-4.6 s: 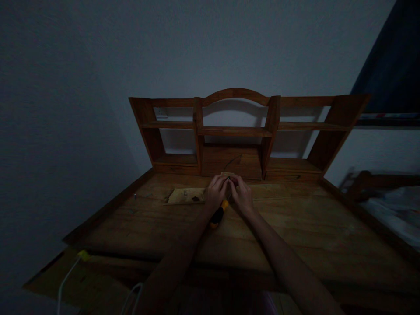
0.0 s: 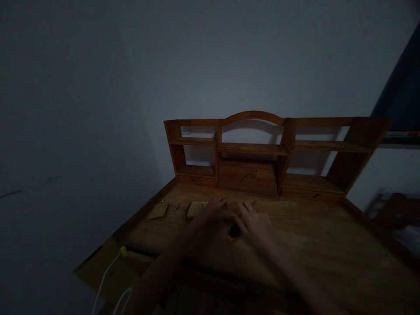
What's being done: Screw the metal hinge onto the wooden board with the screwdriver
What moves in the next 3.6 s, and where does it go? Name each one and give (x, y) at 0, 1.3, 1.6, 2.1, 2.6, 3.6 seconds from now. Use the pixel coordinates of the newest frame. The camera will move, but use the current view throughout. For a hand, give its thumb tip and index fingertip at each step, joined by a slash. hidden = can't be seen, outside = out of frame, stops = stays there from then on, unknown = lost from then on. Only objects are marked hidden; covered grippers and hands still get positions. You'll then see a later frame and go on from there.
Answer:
long wooden board: (233, 210) (139, 226) (137, 223) (148, 217) (148, 217) (153, 212)
black and yellow screwdriver: (235, 230) (236, 236) (231, 236) (201, 228) (187, 215) hidden
left hand: (231, 218)/(230, 202) (137, 236)/(130, 219) (131, 232)/(129, 215) (145, 224)/(144, 209) (144, 215)/(142, 209) (147, 224)/(145, 209)
right hand: (238, 218)/(237, 209) (241, 240)/(227, 223) (235, 239)/(220, 226) (200, 242)/(193, 241) (190, 227)/(183, 222) unknown

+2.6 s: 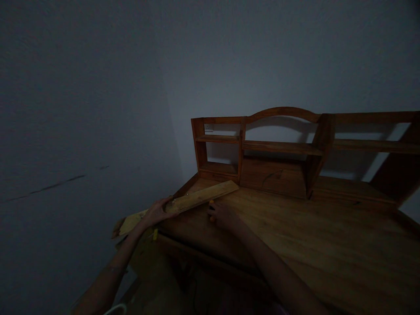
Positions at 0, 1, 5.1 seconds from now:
long wooden board: (178, 206) (181, 203) (290, 222)
left hand: (175, 204)/(173, 198) (176, 213)/(174, 199) (288, 239)/(288, 210)

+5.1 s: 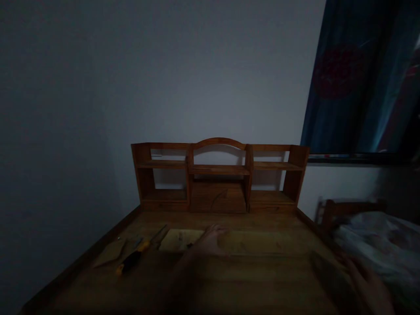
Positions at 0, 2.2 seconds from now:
long wooden board: (231, 242) (217, 230)
small square wood piece: (110, 254) (211, 248)
left hand: (229, 261)/(229, 230) (217, 262)/(213, 230)
right hand: (348, 263)/(344, 259) (256, 219)/(254, 219)

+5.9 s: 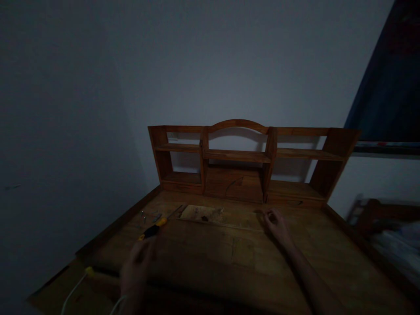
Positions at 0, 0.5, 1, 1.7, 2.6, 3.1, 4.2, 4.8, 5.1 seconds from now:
small metal hinge: (157, 218) (157, 218) (196, 215) (249, 211) stops
right hand: (265, 215)/(265, 215) (265, 215)/(264, 214) (265, 214)/(264, 214) (254, 215)/(251, 212) (255, 218)/(249, 211) (257, 218)/(251, 212) (253, 217)/(254, 209) (254, 217)/(252, 210) (254, 219)/(251, 214)

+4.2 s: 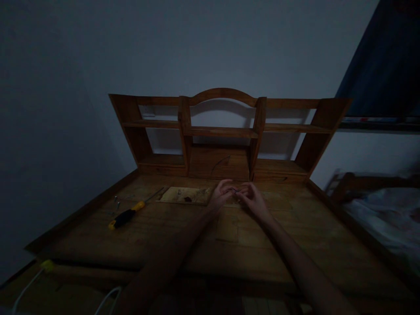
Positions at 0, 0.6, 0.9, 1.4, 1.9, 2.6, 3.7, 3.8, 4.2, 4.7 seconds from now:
left hand: (235, 191)/(232, 182) (236, 192)/(231, 180) (237, 193)/(233, 181) (237, 193)/(233, 181) (237, 191)/(236, 185) (237, 191)/(234, 189) (236, 190)/(235, 194) (237, 190)/(236, 194) stops
right hand: (238, 193)/(240, 186) (239, 194)/(238, 187) (239, 196)/(236, 191) (239, 195)/(236, 191) (241, 193)/(238, 194) (243, 191)/(241, 193) stops

